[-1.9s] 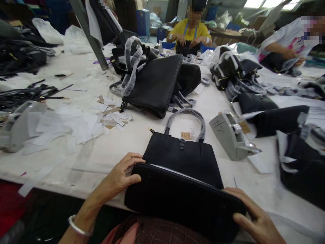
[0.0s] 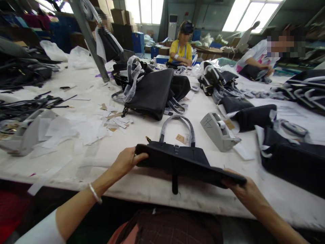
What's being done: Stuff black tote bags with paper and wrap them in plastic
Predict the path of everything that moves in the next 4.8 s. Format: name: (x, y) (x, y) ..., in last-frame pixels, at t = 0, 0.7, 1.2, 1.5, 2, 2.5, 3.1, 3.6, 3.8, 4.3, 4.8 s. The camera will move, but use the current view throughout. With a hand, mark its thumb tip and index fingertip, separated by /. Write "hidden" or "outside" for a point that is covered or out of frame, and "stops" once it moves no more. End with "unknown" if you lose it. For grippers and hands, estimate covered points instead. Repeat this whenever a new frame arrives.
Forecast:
black tote bag: (180, 161) (182, 149) (180, 145) (176, 143) (176, 145) (175, 145) (175, 145) (175, 145) (175, 145) (177, 144) (181, 147)
translucent white wrapping strip: (123, 142) (123, 142) (123, 142) (123, 142) (123, 142) (245, 146) (269, 182) (246, 158) (195, 140) (189, 152) (184, 153)
left hand: (148, 152)/(145, 154) (173, 144)/(174, 139) (173, 142)/(175, 136) (178, 155)/(181, 145) (181, 150)/(180, 146) (180, 150)/(180, 147) (180, 151)/(180, 147) (180, 151)/(180, 147) (180, 152)/(179, 148) (168, 144)/(173, 142) (166, 148)/(158, 139)
right hand: (221, 176)/(217, 174) (203, 142)/(210, 140) (176, 145)/(178, 146) (180, 141)/(178, 140) (230, 163)/(228, 165) (233, 151)/(231, 150) (234, 152)/(238, 151) (217, 145)/(215, 150) (187, 148)/(182, 145) (172, 153)/(168, 143) (168, 153)/(165, 143)

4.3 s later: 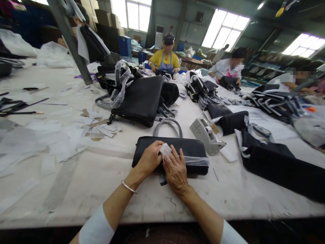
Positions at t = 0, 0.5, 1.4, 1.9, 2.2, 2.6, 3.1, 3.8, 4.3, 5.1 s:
translucent white wrapping strip: (180, 159) (176, 159) (176, 158) (176, 159) (175, 160) (174, 160) (178, 157) (178, 157) (172, 157) (166, 155)
left hand: (160, 153)/(166, 151) (159, 158)/(150, 149) (145, 153)/(147, 148) (159, 157)/(160, 153) (154, 155)/(156, 156) (141, 155)/(137, 159) (138, 155)/(132, 160) (124, 148)/(123, 153) (111, 150)/(110, 154) (149, 153)/(146, 158)
right hand: (165, 162)/(161, 152) (161, 163)/(158, 152) (159, 165)/(157, 153) (159, 165)/(162, 149) (159, 165)/(158, 152) (159, 165)/(156, 154) (148, 174)/(139, 163) (146, 177)/(140, 162) (143, 182)/(140, 162) (145, 177)/(140, 159)

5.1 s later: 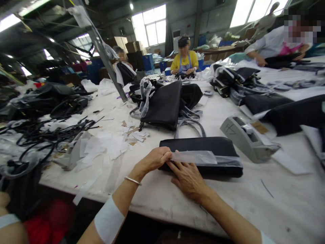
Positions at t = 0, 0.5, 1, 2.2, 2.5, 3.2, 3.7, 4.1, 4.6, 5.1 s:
black tote bag: (199, 156) (197, 155) (196, 154) (192, 152) stops
left hand: (173, 155)/(170, 159) (178, 154)/(177, 155) (189, 158)/(192, 159) (196, 157)/(195, 158) (197, 157)/(195, 158) (197, 158)/(195, 157) (198, 159)/(197, 157) (197, 159)/(197, 156) (198, 159)/(199, 155) (197, 160)/(200, 155)
right hand: (172, 178)/(166, 160) (171, 179)/(165, 158) (170, 179)/(166, 160) (218, 161)/(223, 160) (209, 160)/(219, 168) (213, 161)/(212, 163) (223, 159)/(217, 154) (214, 161)/(209, 158) (225, 155)/(225, 156) (214, 157)/(216, 159)

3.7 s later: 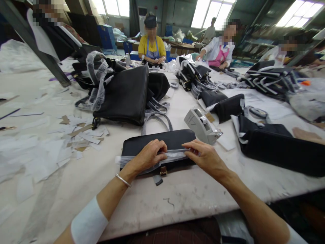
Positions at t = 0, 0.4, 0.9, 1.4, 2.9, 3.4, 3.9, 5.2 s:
translucent white wrapping strip: (169, 155) (168, 156) (168, 156) (169, 155) (169, 156) (168, 156) (165, 157) (158, 159)
left hand: (165, 155)/(165, 154) (165, 155)/(165, 153) (165, 156)/(167, 151) (165, 157)/(168, 151) (165, 157)/(167, 151) (166, 157)/(168, 151) (168, 158)/(167, 155) (169, 168)/(175, 158)
right hand: (188, 152)/(183, 148) (180, 155)/(176, 153) (189, 148)/(188, 149) (180, 152)/(182, 154) (180, 158)/(185, 163) (189, 158)/(188, 154) (171, 174)/(172, 153) (217, 130)/(206, 135)

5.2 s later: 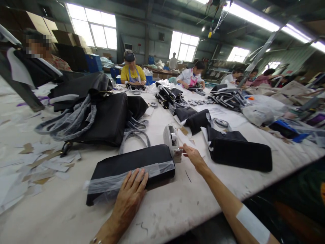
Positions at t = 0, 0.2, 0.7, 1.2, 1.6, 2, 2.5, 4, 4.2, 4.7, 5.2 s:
piece of clear tape: hidden hidden hidden hidden (187, 152) (173, 162) (153, 171) (155, 170) (155, 170) hidden hidden
piece of clear tape: hidden hidden hidden hidden hidden hidden hidden (192, 152) (195, 156) (153, 173) (154, 171)
right hand: (184, 142)/(179, 148) (177, 141)/(176, 148) (179, 146)/(183, 142) (183, 140)/(185, 142) (190, 154)/(193, 158) (176, 162)/(178, 166) (154, 168)/(158, 161) (190, 153)/(194, 155) (195, 157)/(199, 159) (154, 175)/(159, 178) (173, 168)/(180, 165)

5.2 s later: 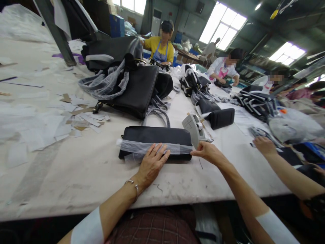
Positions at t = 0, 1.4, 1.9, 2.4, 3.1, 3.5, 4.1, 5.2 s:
black tote bag: (156, 143) (167, 152) (168, 150) (170, 147) (169, 151) (166, 154) (162, 182) (161, 170)
translucent white wrapping strip: (155, 148) (162, 167) (163, 162) (164, 161) (163, 163) (159, 167) hidden hidden
left hand: (164, 159)/(170, 152) (124, 163)/(116, 147) (135, 166)/(134, 168) (126, 162)/(128, 168) (126, 163)/(124, 167) (126, 171)/(121, 168) (122, 174)/(116, 164) (132, 162)/(131, 159)
right hand: (190, 152)/(198, 151) (192, 153)/(191, 147) unknown

